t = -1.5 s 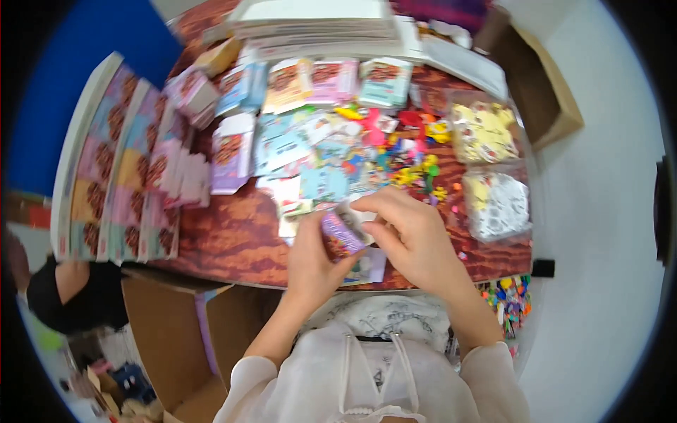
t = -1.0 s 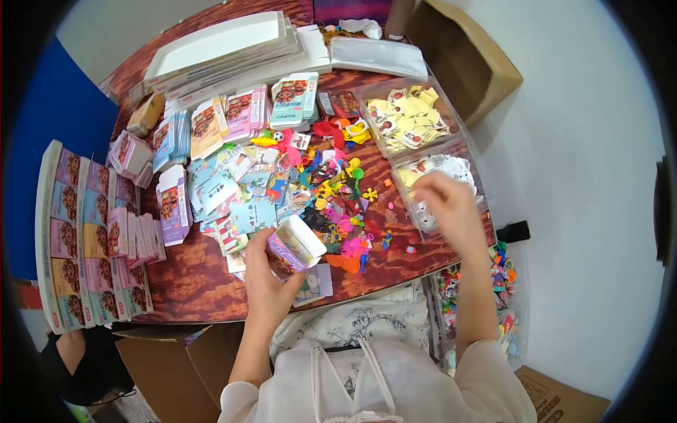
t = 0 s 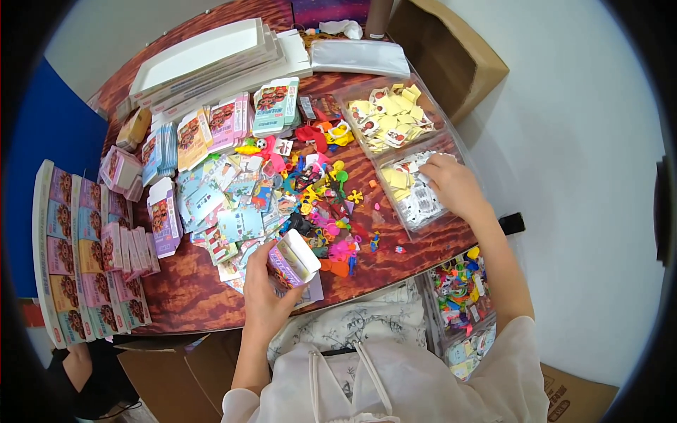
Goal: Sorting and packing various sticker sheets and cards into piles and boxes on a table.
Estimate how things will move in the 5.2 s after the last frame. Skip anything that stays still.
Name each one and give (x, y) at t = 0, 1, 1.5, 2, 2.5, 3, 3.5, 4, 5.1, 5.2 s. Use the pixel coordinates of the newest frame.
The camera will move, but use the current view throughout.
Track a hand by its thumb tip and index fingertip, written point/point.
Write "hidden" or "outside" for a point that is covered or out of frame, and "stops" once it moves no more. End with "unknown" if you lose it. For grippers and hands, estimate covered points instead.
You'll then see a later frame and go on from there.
purple cartoon carton: (291, 261) (285, 262) (283, 266) (287, 265) (311, 261) (419, 221) (433, 212) (378, 218) (254, 228) (253, 237)
small white picture sticker: hidden (435, 165) (419, 163) (424, 156) (439, 165) (429, 174) (466, 169) (396, 205) hidden hidden
left hand: (301, 285)/(273, 245) (296, 284)/(266, 245) (297, 287)/(264, 250) (296, 284)/(265, 247) (322, 286)/(291, 244) (411, 264)/(419, 197) (422, 247)/(419, 184) (377, 245)/(358, 199) (283, 249)/(238, 221) (276, 255)/(232, 225)
right hand: (431, 180)/(427, 174) (441, 163)/(440, 162) (420, 166)/(423, 163) (432, 156)/(434, 155) (440, 174)/(438, 176) (443, 174)/(442, 171) (477, 170)/(476, 168) (412, 201)/(405, 199) (303, 270)/(301, 265) (293, 287)/(293, 276)

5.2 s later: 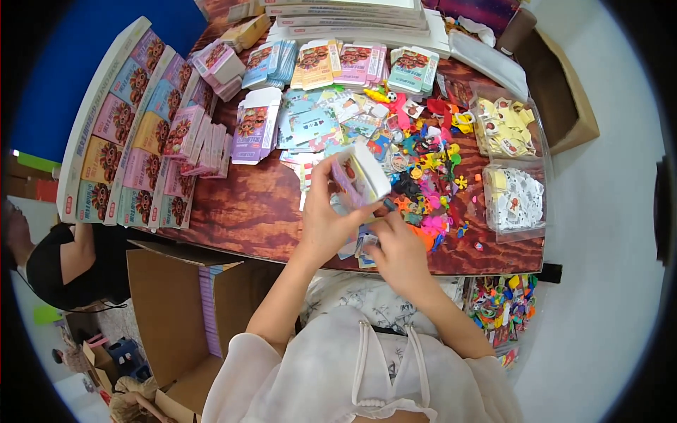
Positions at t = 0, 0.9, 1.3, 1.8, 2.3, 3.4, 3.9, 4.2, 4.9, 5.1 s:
purple cartoon carton: (359, 179) (362, 215) (406, 235) (412, 248) (403, 253) (263, 223) stops
purple cartoon carton: (253, 127) (253, 127) (253, 127) (253, 127) (253, 127) (263, 110) (270, 117) (263, 110) (371, 252) (375, 244)
left hand: (374, 205)/(341, 158) (376, 236)/(344, 195) (388, 253)/(379, 202) (391, 260)/(386, 215) (383, 263)/(379, 211) (287, 114)/(241, 89) (290, 127)/(247, 102) (290, 118)/(242, 92) (381, 281)/(402, 239) (387, 270)/(400, 237)
right hand: (370, 244)/(375, 233) (389, 233)/(393, 216) (424, 223)/(428, 207) (418, 238)/(417, 230) (413, 237)/(411, 231) (334, 250)/(327, 222) (343, 240)/(334, 218) (348, 241)/(339, 218) (395, 224)/(395, 211) (406, 229)/(407, 219)

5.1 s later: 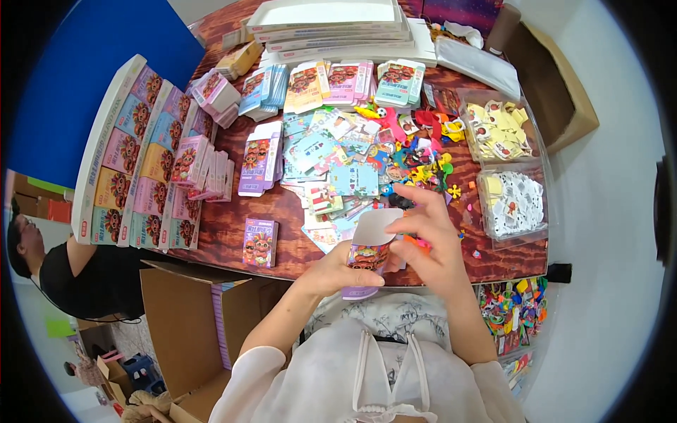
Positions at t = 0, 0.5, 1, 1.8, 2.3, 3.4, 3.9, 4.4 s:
purple cartoon carton: (368, 258) (375, 267) (387, 266) (391, 280) (388, 280) (362, 244) (316, 228) (344, 228)
light blue picture card: (353, 180) (353, 180) (353, 180) (353, 180) (353, 180) (353, 180) (343, 178) (411, 184)
left hand: (380, 283)/(394, 250) (371, 265)/(387, 247) (374, 276)/(376, 243) (377, 287)/(378, 237) (376, 286)/(385, 237) (371, 271)/(356, 211) (339, 254)/(306, 212) (351, 255)/(329, 212)
right hand: (395, 243)/(395, 233) (393, 253)/(385, 238) (411, 245)/(411, 231) (408, 261)/(406, 255) (403, 260)/(404, 254) (389, 227)/(388, 220) (358, 196)/(353, 171) (429, 178)/(430, 178)

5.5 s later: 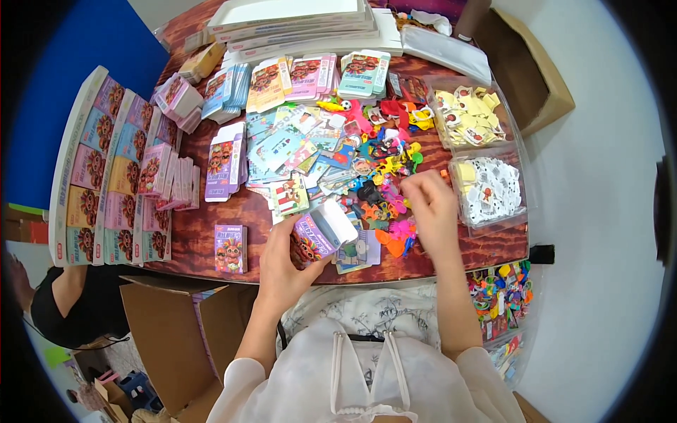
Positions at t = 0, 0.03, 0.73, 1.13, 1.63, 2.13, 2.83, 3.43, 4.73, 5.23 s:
purple cartoon carton: (320, 234) (321, 233) (324, 234) (333, 230) (341, 236) (337, 233) (338, 231) (338, 233) (421, 230) (417, 230)
light blue picture card: (326, 224) (326, 224) (327, 225) (336, 222) (344, 228) hidden hidden hidden hidden hidden
small yellow and black plastic toy: hidden hidden hidden (389, 141) (385, 215) (344, 209) (341, 220) hidden hidden hidden
left hand: (326, 258)/(301, 218) (326, 257)/(300, 218) (328, 259)/(303, 216) (334, 256)/(312, 212) (346, 261)/(323, 218) (344, 257)/(318, 214) (345, 253)/(319, 213) (341, 258)/(319, 214) (406, 254)/(406, 206) (405, 253)/(406, 205)
right hand: (400, 197)/(399, 194) (412, 184)/(413, 182) (399, 171)/(407, 171) (382, 159)/(385, 151) (388, 194)/(384, 193) (353, 202)/(348, 194) (361, 218)/(356, 211) (352, 241)/(348, 226) (498, 196)/(500, 188) (501, 185)/(503, 185)

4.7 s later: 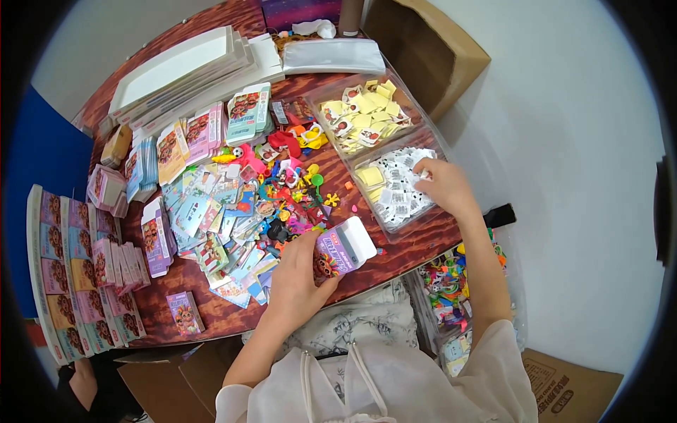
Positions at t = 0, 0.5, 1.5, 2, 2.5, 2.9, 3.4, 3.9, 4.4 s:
purple cartoon carton: (341, 250) (336, 251) (335, 247) (318, 249) (294, 249) (302, 279) (294, 297) stops
small white picture sticker: (422, 174) (428, 173) (374, 223) (331, 234) hidden hidden hidden hidden hidden
left hand: (335, 275)/(316, 232) (334, 275)/(315, 232) (333, 271)/(309, 231) (323, 272)/(296, 233) (317, 271)/(271, 242) (300, 295)/(267, 251) (287, 308)/(269, 273) (292, 312)/(270, 275) (293, 309)/(277, 270)
right hand: (423, 182)/(422, 173) (420, 171)/(423, 171) (376, 212)/(382, 210) (335, 239)/(325, 220) (317, 253)/(315, 233) (318, 262)/(313, 254) (307, 273)/(301, 265) (299, 278)/(298, 272) (313, 292)/(299, 281)

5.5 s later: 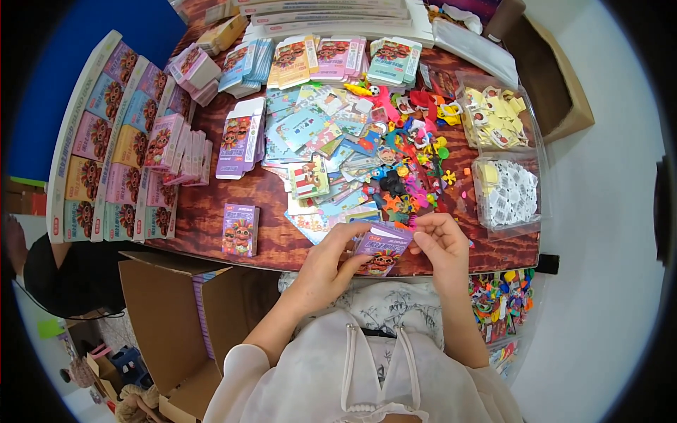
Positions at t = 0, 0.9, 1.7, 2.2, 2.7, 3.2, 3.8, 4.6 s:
purple cartoon carton: (381, 249) (381, 251) (384, 253) (382, 251) (362, 241) (244, 220) stops
left hand: (367, 259)/(367, 227) (369, 259)/(369, 226) (369, 260)/(374, 232) (368, 254)/(377, 219) (342, 243)/(343, 204) (255, 239)/(218, 199) (299, 243)/(291, 233) (284, 253)/(280, 244)
right hand: (417, 233)/(415, 224) (398, 242)/(395, 228) (400, 243)/(399, 235) (401, 248)/(393, 231) (386, 237)/(379, 219) (345, 247)/(337, 242) (239, 145)/(235, 118) (264, 117)/(267, 102)

